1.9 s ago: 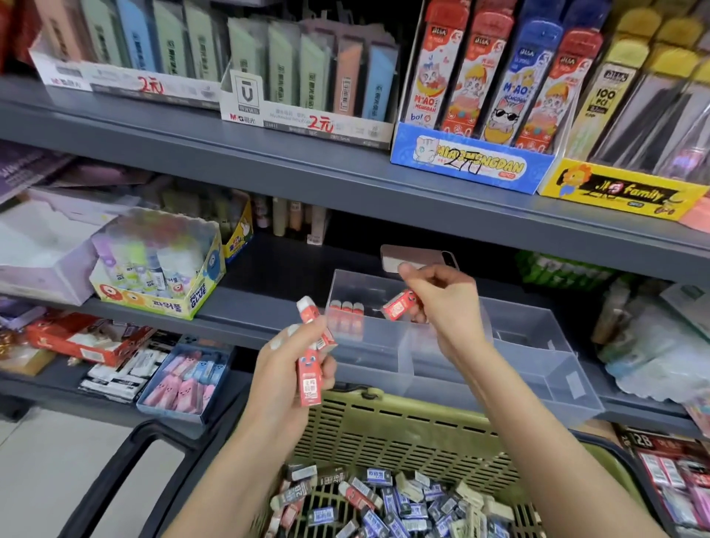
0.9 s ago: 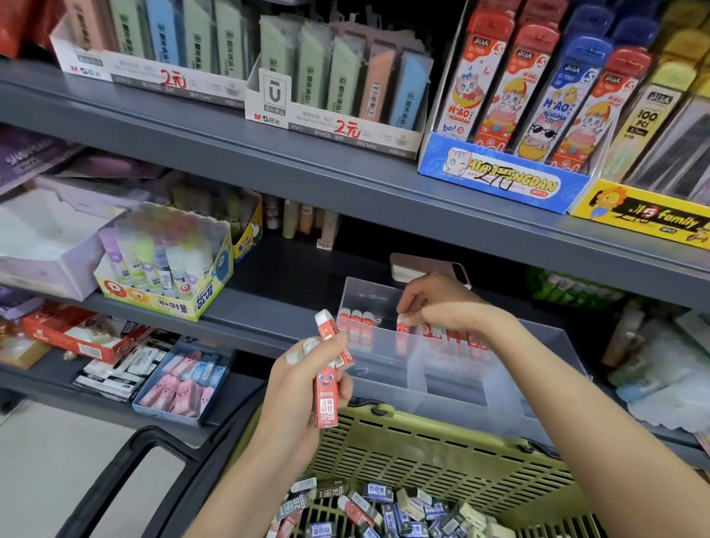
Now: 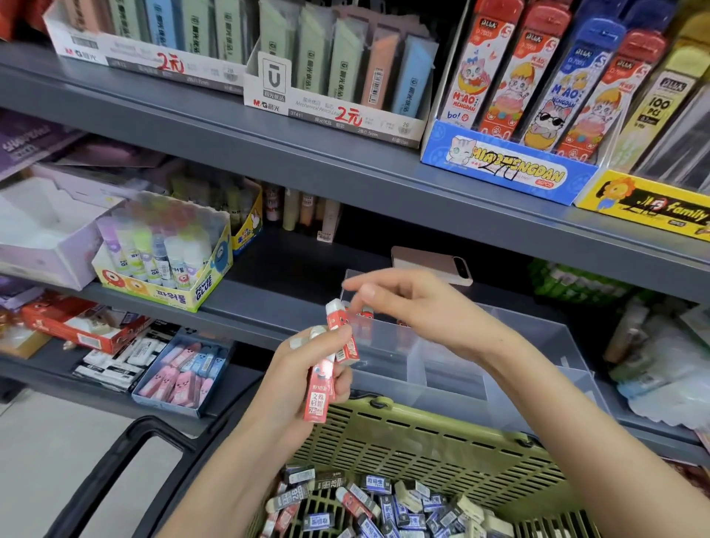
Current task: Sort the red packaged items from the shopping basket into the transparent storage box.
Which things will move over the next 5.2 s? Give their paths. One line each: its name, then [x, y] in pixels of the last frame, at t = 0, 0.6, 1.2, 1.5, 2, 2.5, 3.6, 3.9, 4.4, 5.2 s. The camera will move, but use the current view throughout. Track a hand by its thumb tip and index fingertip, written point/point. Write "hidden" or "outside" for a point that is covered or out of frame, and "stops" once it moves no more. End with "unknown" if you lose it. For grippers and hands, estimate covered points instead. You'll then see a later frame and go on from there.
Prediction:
red packaged eraser: [342, 331] [392, 318] [392, 329] [391, 330] [390, 330] [390, 330] [390, 330] hidden hidden hidden
red packaged eraser: [319, 392] [305, 362] [308, 360] [313, 362] [394, 291] [380, 324] [378, 327] hidden hidden hidden
red packaged eraser: hidden hidden hidden hidden [306, 355] [305, 354] [373, 288] [347, 312] stops
red packaged eraser: hidden hidden hidden hidden hidden hidden [302, 346] [302, 343] [305, 320] [363, 312]
left hand: [355, 335]/[336, 359] [326, 304]/[325, 328] [322, 300]/[326, 328] [308, 300]/[332, 327] [290, 296]/[311, 324] [289, 295]/[312, 323] [291, 301]/[306, 325] [294, 299]/[320, 298] [305, 305]/[309, 311] [262, 314]/[294, 312]
right hand: [354, 287]/[341, 298] [383, 303]/[393, 295] [382, 294]/[390, 295] [294, 363]/[292, 329] [399, 278]/[405, 270] [378, 298]/[374, 295] [381, 273]/[391, 266] [350, 296]/[354, 290] [347, 302]/[347, 300] [365, 293]/[368, 305]

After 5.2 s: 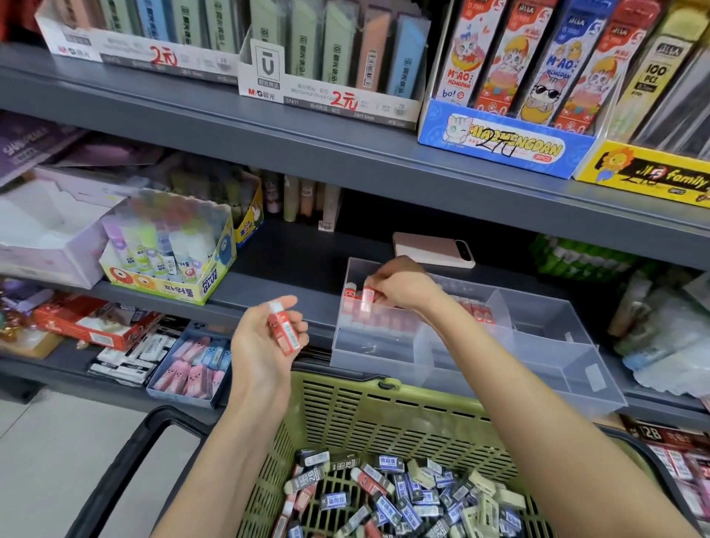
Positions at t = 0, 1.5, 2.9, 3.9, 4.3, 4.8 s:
red packaged eraser: [284, 327] [373, 303] stops
bunch of red packaged erasers: hidden hidden hidden [272, 406] [281, 414] [325, 479]
left hand: [268, 303]/[299, 299] [348, 327]/[334, 289] [315, 445]/[324, 429] [270, 408]/[290, 407] [277, 415]/[299, 414] [372, 477]/[356, 456]
right hand: [369, 279]/[372, 291] [370, 289]/[377, 287] [341, 474]/[344, 471] [353, 510]/[369, 492] [312, 505]/[296, 477] [319, 517]/[317, 488]

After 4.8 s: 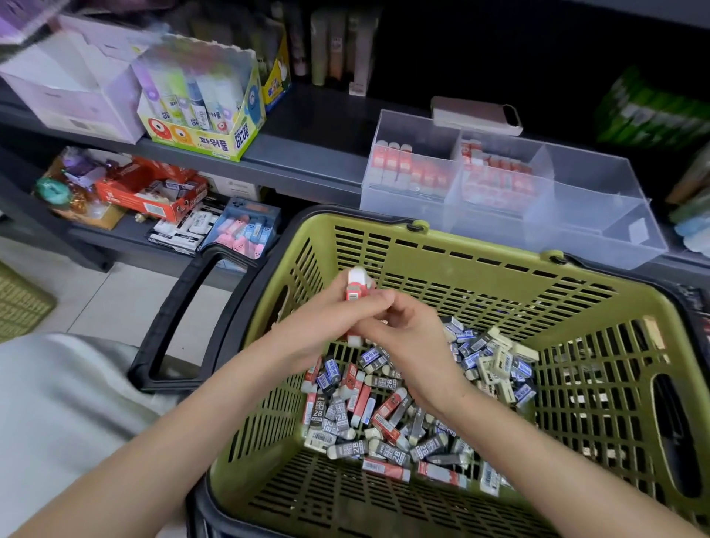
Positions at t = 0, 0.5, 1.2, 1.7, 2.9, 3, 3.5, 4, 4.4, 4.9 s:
bunch of red packaged erasers: [355, 300] [329, 296] [328, 292] [330, 294] [378, 333] [379, 342] [389, 335] [376, 306] [321, 175] [342, 131]
red packaged eraser: hidden hidden hidden hidden hidden hidden [409, 428] [397, 419] [470, 173] [422, 155]
red packaged eraser: hidden hidden hidden hidden hidden hidden [416, 325] [403, 288] [345, 137] [364, 105]
left hand: [397, 294]/[383, 287] [362, 287]/[360, 283] [361, 288]/[361, 281] [363, 293]/[359, 286] [421, 337]/[404, 324] [417, 351]/[401, 334] [426, 342]/[415, 335] [419, 307]/[398, 288] [362, 158]/[339, 149] [375, 116]/[359, 110]
right hand: [349, 321]/[348, 302] [356, 408]/[337, 367] [368, 422]/[365, 402] [361, 427]/[361, 411] [388, 446]/[398, 432] [390, 417]/[396, 423] [412, 346]/[404, 352] [402, 406]/[406, 399] [471, 159]/[467, 148] [431, 133]/[424, 137]

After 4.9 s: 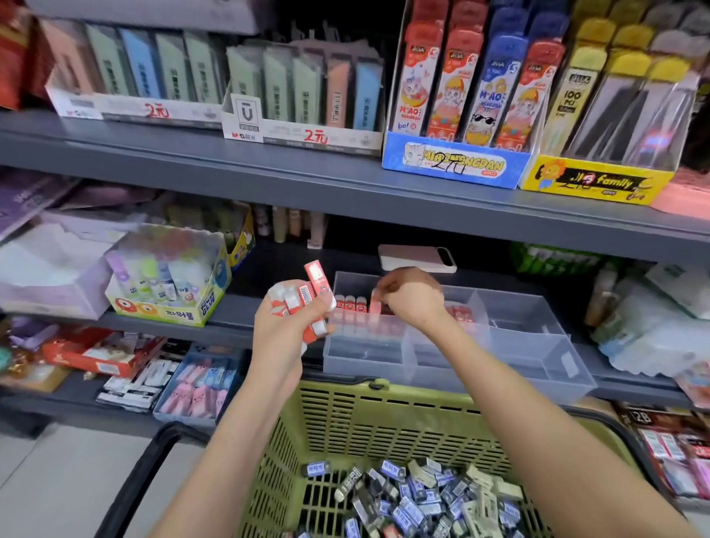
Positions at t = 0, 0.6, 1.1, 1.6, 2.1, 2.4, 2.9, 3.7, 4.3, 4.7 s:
bunch of red packaged erasers: [302, 307] [308, 312] [300, 317] [300, 313] [303, 315] [310, 316] [303, 324] stops
red packaged eraser: [319, 283] [329, 296] [399, 270] [389, 306] [384, 312] hidden hidden [384, 310] stops
red packaged eraser: hidden hidden hidden hidden hidden hidden [326, 337] [414, 275] [392, 303] [395, 309]
left hand: [329, 294]/[315, 287] [341, 310]/[325, 300] [331, 305]/[317, 296] [326, 305]/[312, 294] [330, 304]/[317, 294] [333, 301]/[326, 301] [312, 290]/[320, 305] stops
right hand: [380, 286]/[375, 288] [381, 269]/[374, 273] [407, 280]/[408, 274] [381, 294]/[382, 283] [386, 298]/[378, 299] [337, 309]/[324, 281] [326, 336]/[325, 319] [413, 274]/[413, 255] [387, 298]/[387, 285] [389, 291]/[391, 298]

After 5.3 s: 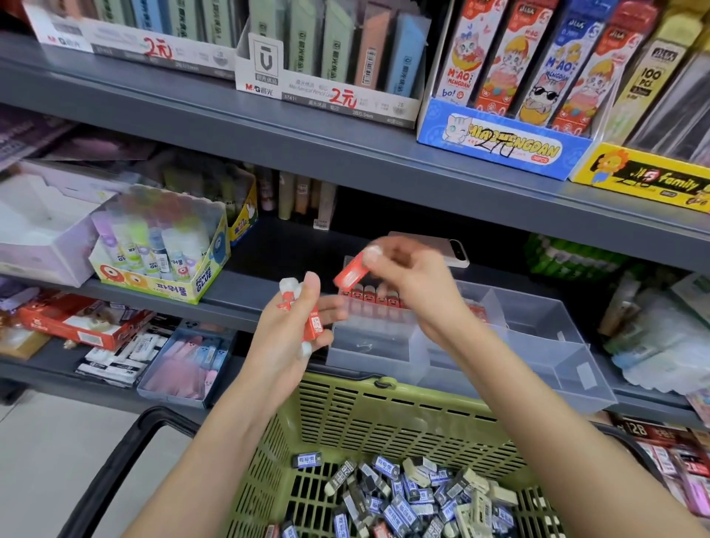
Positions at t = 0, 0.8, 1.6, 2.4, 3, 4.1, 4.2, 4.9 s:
bunch of red packaged erasers: [302, 312] [304, 305] [296, 306] [292, 313] [307, 286] hidden hidden hidden
red packaged eraser: [354, 272] [346, 290] stops
red packaged eraser: hidden [320, 294] [359, 293] stops
red packaged eraser: hidden hidden [298, 295] [386, 286] hidden [372, 293] stops
red packaged eraser: hidden hidden hidden [292, 313] [307, 286] [383, 296] stops
left hand: [316, 269]/[320, 289] [317, 286]/[328, 286] [306, 284]/[303, 276] [284, 286]/[297, 272] [295, 270]/[297, 274] [369, 340]/[360, 289] [371, 341]/[360, 289] [323, 416]/[316, 371]
right hand: [362, 259]/[364, 256] [336, 264]/[324, 263] [367, 288]/[360, 287] [388, 274]/[388, 276] [345, 274]/[342, 280] [382, 285]/[381, 284] [383, 283]/[379, 281] outside

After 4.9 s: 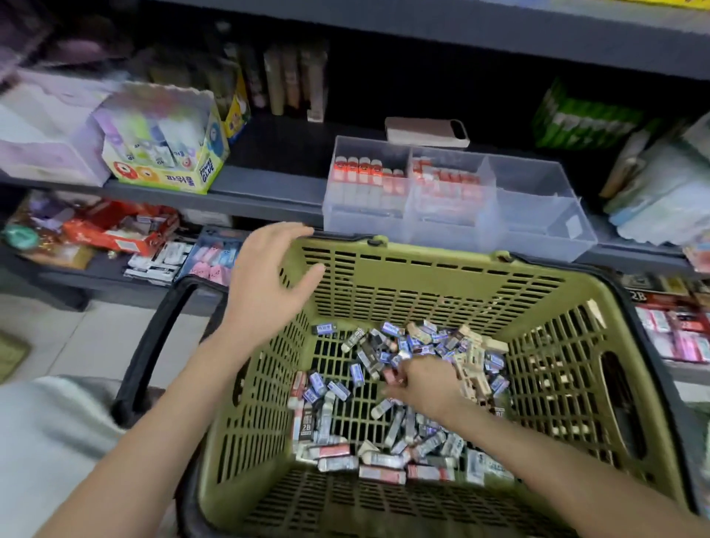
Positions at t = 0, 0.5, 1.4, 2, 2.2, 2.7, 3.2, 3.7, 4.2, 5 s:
bunch of red packaged erasers: [390, 375] [309, 348] [300, 354] [276, 326] [280, 328] [345, 406] [347, 421] [341, 433] [373, 371] [349, 303]
red packaged eraser: [430, 473] [430, 473] [430, 473] [430, 473] [430, 473] [430, 473] [432, 466] [433, 461] [395, 379] [371, 299]
left hand: [320, 264]/[313, 233] [316, 319]/[331, 330] [303, 312]/[308, 334] [284, 301]/[303, 291] [290, 301]/[305, 296] [388, 398]/[379, 405] [358, 451]/[364, 433] [338, 465]/[345, 437] [404, 366]/[399, 360] [372, 281]/[375, 280]
right hand: [381, 377]/[409, 386] [307, 359]/[304, 353] [304, 352]/[302, 335] [294, 419]/[298, 402] [296, 438]/[297, 419] [370, 410]/[368, 390] [416, 477]/[403, 452] [414, 432]/[420, 446] [409, 461]/[397, 437] [396, 424]/[401, 402]

